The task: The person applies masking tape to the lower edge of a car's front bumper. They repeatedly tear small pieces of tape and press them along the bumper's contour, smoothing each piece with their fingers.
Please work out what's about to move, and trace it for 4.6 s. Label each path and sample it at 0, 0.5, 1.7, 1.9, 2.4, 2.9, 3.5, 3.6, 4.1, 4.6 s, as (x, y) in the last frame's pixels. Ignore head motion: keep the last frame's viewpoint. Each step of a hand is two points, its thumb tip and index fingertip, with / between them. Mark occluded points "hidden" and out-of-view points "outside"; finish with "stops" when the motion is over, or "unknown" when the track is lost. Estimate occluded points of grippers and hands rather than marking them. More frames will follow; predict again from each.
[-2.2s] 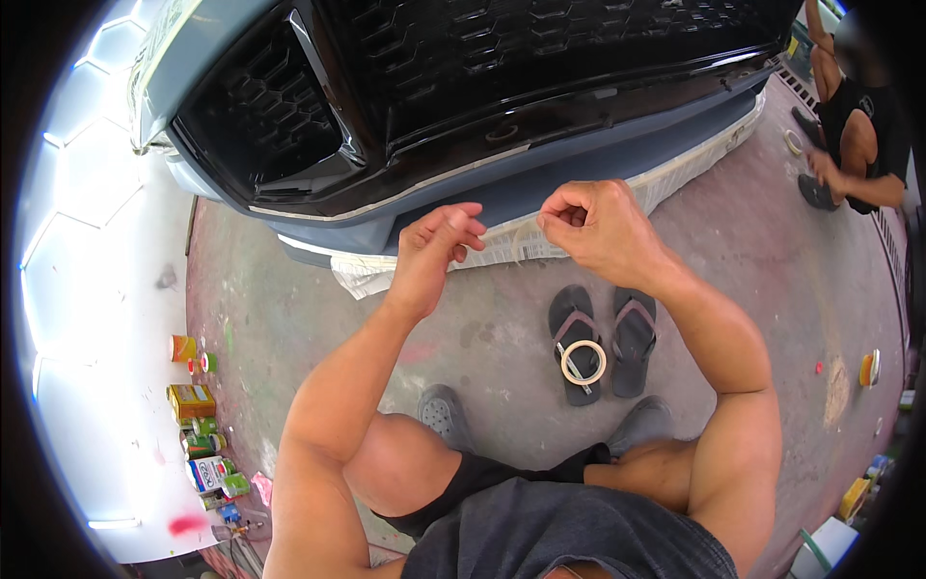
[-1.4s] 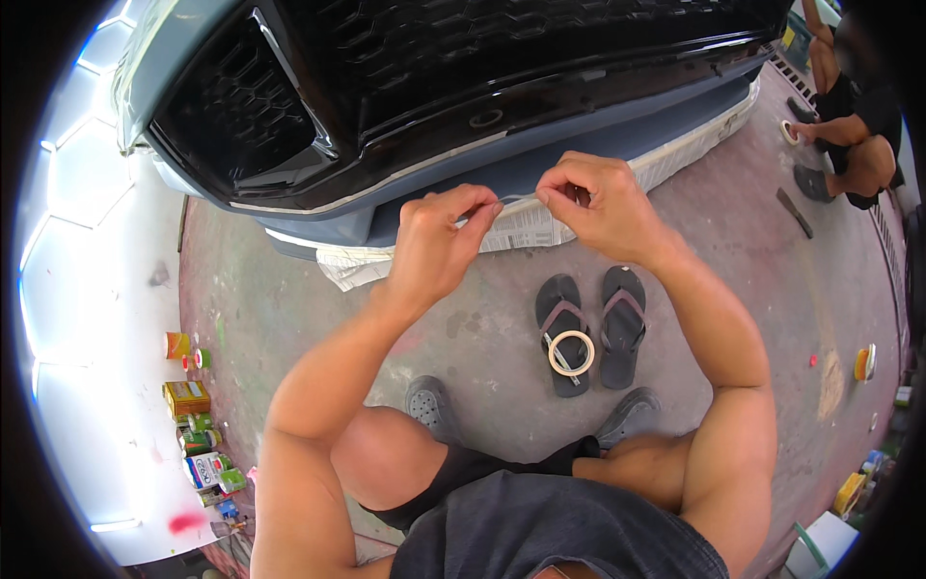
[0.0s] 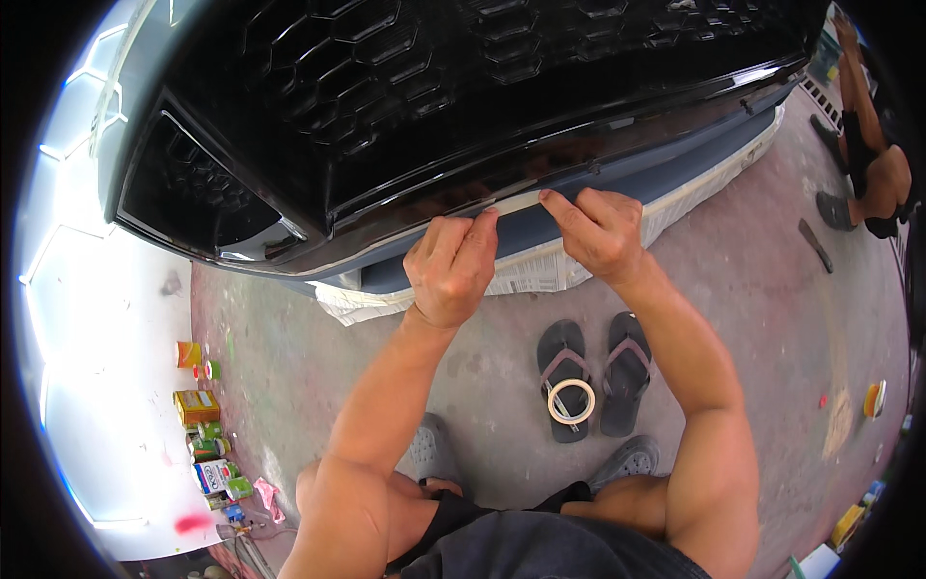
left hand: (485, 222)/(490, 213) (488, 225)/(492, 215) (489, 220)/(493, 208) (489, 219)/(493, 206) (492, 219)/(496, 209) (493, 217)/(495, 206) (498, 216)/(496, 206) (497, 214)/(496, 206) (499, 207)/(497, 205) (464, 203)/(451, 200)
right hand: (567, 209)/(545, 194) (568, 207)/(549, 193) (562, 200)/(552, 190) (560, 199)/(555, 188) (561, 197)/(557, 188) (562, 196)/(557, 185) (556, 194)/(558, 185) (557, 193)/(557, 185) (552, 189)/(556, 188) (575, 174)/(585, 179)

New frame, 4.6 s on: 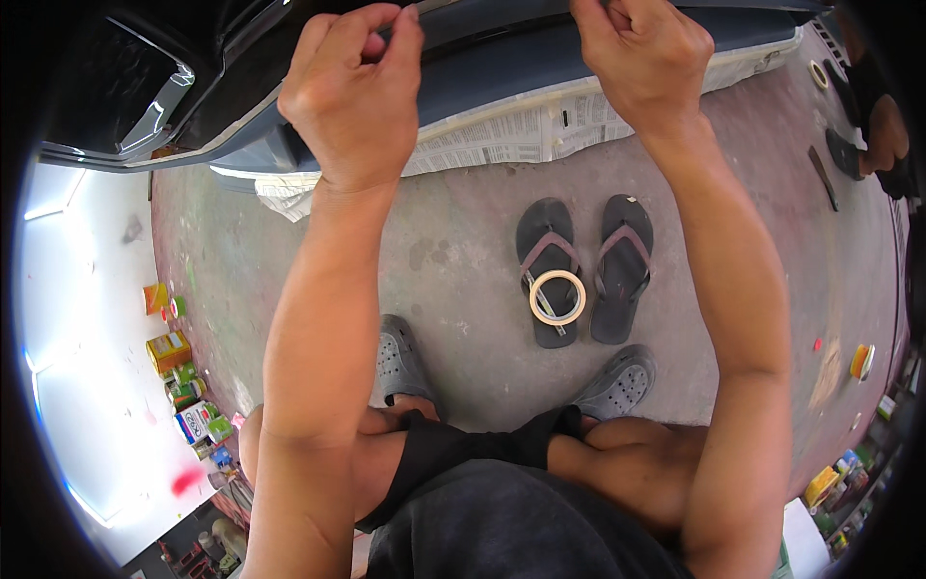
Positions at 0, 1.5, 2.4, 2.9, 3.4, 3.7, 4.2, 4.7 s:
roll of masking tape: (557, 297) (557, 297) (557, 297) (555, 296) (575, 286) (595, 295) (563, 325) (563, 325)
slim metal utility knife: (544, 303) (544, 303) (544, 303) (544, 303) (544, 303) (545, 275) (544, 198) (556, 25)
left hand: (413, 18)/(394, 14) (384, 236)/(382, 228) (399, 256)/(410, 222) (412, 257)/(425, 224) (391, 280)/(403, 245) unknown
right hand: outside (556, 3)/(589, 5) (707, 226)/(707, 223) (557, 311)/(559, 299) (539, 306)/(557, 293) (545, 298)/(555, 296) (545, 202)/(539, 197) (546, 36)/(546, 18)

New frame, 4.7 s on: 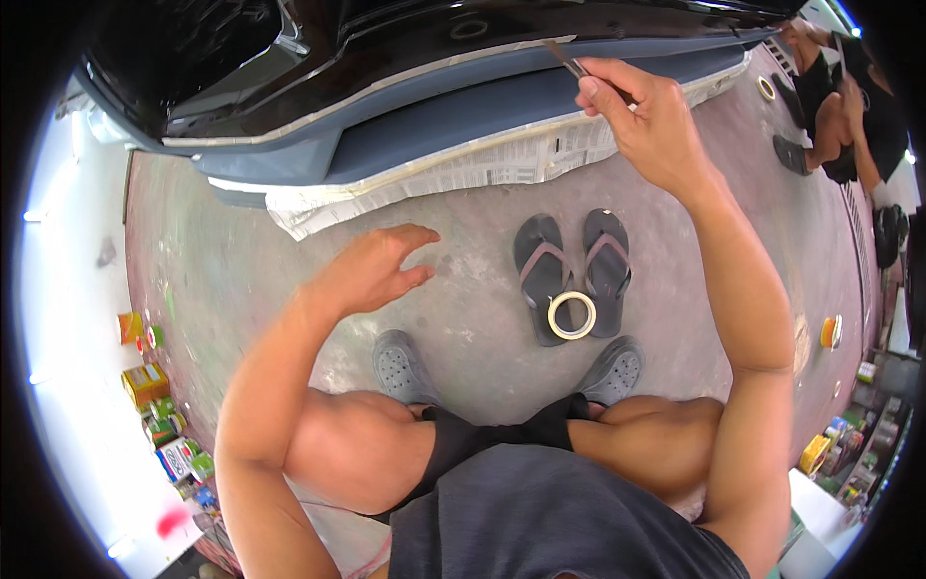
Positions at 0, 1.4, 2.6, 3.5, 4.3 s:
slim metal utility knife: (582, 74) (539, 94) (453, 113) (638, 151) (669, 153)
left hand: (428, 273)/(435, 240) (428, 282)/(436, 247) (419, 283)/(426, 249) (455, 128)/(466, 120) (405, 98)/(414, 93)
right hand: (577, 82)/(571, 67) (548, 59)/(547, 69) (470, 72)/(475, 84) (672, 125)/(663, 127) (701, 135)/(692, 135)

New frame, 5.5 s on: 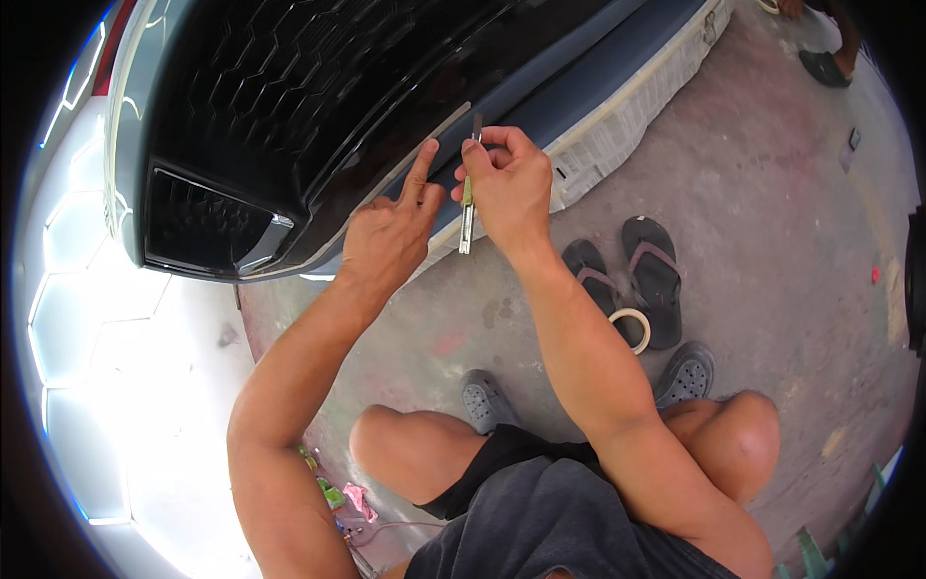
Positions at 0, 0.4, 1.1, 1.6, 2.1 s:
slim metal utility knife: (469, 190) (460, 182) (440, 183) (412, 204) (484, 204)
left hand: (406, 213)/(411, 205) (411, 247)/(413, 235) (438, 334)/(433, 317) (443, 339)/(439, 321) (439, 293)/(429, 284)
right hand: (464, 139)/(468, 146) (460, 136)/(470, 136) (446, 137)/(460, 139) (418, 158)/(434, 162) (486, 151)/(500, 152)

